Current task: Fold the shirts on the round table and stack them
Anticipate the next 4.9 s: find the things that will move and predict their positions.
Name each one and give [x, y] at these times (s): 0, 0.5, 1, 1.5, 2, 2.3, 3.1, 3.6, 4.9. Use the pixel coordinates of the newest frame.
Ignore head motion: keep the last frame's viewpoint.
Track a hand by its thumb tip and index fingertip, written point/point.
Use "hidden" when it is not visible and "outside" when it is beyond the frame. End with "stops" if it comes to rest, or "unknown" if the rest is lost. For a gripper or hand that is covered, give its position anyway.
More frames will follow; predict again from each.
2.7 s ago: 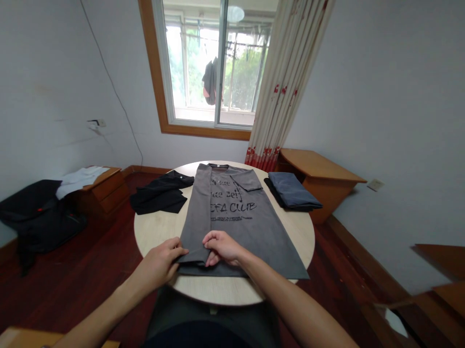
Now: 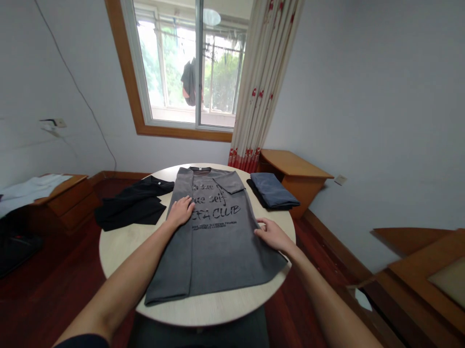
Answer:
gray printed T-shirt: [215, 220] [207, 220] [207, 216] [203, 214] [202, 213] [202, 212] [202, 212] [201, 218] [207, 201]
left hand: [194, 204]/[192, 199] [228, 244]/[231, 238] [234, 260]/[231, 253] [226, 262]/[225, 254] [229, 252]/[235, 238] [229, 250]/[238, 244] [229, 248]/[236, 235] [191, 217]/[198, 219] unknown
right hand: [255, 232]/[252, 222] [235, 207]/[234, 209] [227, 177]/[229, 176] [212, 178]/[213, 175] [208, 180]/[211, 177] [207, 176]/[211, 172] [210, 197]/[209, 189] [216, 279]/[203, 250] [233, 192]/[233, 195]

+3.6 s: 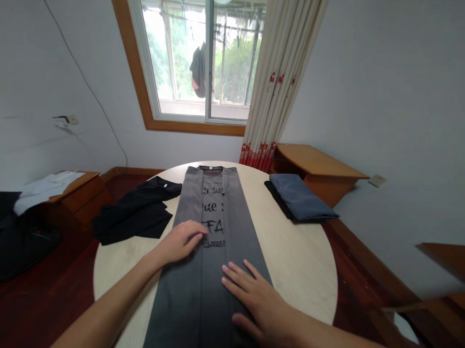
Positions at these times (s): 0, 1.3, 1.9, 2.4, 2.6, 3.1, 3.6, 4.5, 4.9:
gray printed T-shirt: [213, 237] [219, 211] [218, 236] [217, 249] [217, 252] [217, 248] stops
right hand: [234, 328]/[216, 283] [252, 202]/[252, 204] [264, 264]/[270, 256] [247, 211]/[249, 208] [245, 208]/[245, 205] [249, 203]/[245, 199] [248, 206]/[244, 198] [233, 226]/[232, 211] [259, 257]/[250, 239]

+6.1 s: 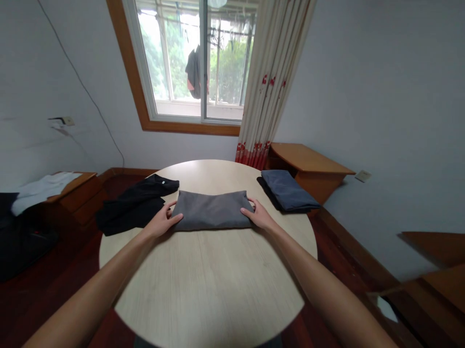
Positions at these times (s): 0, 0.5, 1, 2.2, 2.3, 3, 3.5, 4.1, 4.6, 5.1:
gray printed T-shirt: [212, 212] [213, 211] [214, 212] [226, 248] [229, 255] [257, 236] [307, 161] [289, 182] stops
left hand: [184, 213]/[180, 202] [182, 211]/[181, 205] [206, 208]/[201, 198] [191, 209]/[182, 218] [198, 211]/[190, 218] [234, 226]/[232, 208] [305, 189]/[298, 190] [241, 212]/[240, 214] [166, 197]/[156, 188] [161, 197]/[151, 196]
right hand: [241, 209]/[245, 199] [244, 206]/[246, 199] [224, 206]/[229, 196] [239, 266]/[255, 258] [242, 262]/[261, 263] [267, 194]/[262, 188] unknown

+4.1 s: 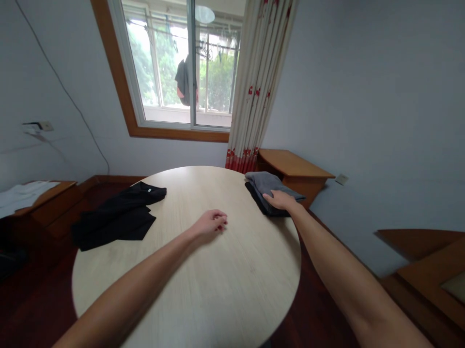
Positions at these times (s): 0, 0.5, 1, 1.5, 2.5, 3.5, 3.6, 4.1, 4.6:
black polo shirt: [118, 217] [114, 216] [117, 216] [172, 218] [193, 233] [202, 219] [200, 219] [201, 223] [198, 182]
left hand: [228, 217]/[227, 219] [151, 205]/[140, 196] [146, 205]/[136, 204] [196, 219]/[195, 220] [188, 225]/[190, 211] [174, 212]/[166, 219] [171, 207]/[165, 215] [177, 220]/[178, 217] [153, 157]/[151, 155]
right hand: [263, 193]/[269, 193] [220, 206]/[223, 204] [217, 216]/[218, 215] [208, 210]/[207, 205] unknown

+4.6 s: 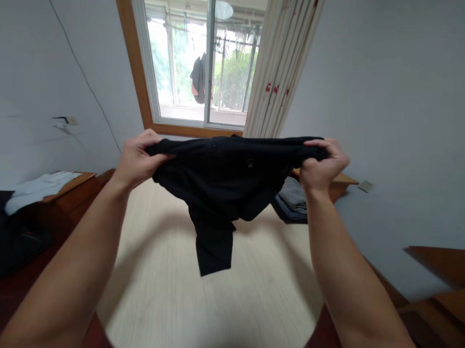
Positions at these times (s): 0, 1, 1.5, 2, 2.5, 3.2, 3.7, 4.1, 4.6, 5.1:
black polo shirt: [225, 182] [212, 209] [214, 203] [214, 202] [217, 224] [208, 248] [211, 244] [211, 245] [213, 260] [210, 268]
left hand: [175, 152]/[172, 150] [196, 236]/[206, 234] [167, 204]/[171, 198] [186, 222]/[199, 208] [158, 276]/[170, 256] [153, 299]/[138, 295] [206, 223]/[204, 213] [180, 218]/[174, 208] [173, 234]/[167, 221] [207, 227]/[206, 216]
right hand: [305, 154]/[301, 145] [233, 225]/[232, 227] [260, 204]/[256, 198] [233, 238]/[227, 232] [270, 267]/[265, 263] [228, 231]/[232, 221] [220, 222]/[225, 211] [248, 220]/[256, 212] [253, 235]/[262, 223] [214, 226]/[217, 215]

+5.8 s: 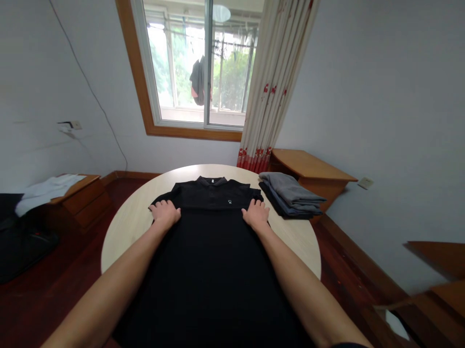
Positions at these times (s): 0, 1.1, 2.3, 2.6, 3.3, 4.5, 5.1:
black polo shirt: [212, 251] [210, 237] [208, 244] [208, 245] [208, 240] stops
left hand: [181, 207]/[171, 202] [194, 191]/[188, 187] unknown
right hand: [243, 208]/[252, 199] [228, 193]/[233, 187] [224, 207]/[225, 201] [225, 207]/[225, 202] [224, 207]/[224, 202] [256, 197]/[258, 193] [237, 203]/[237, 198]

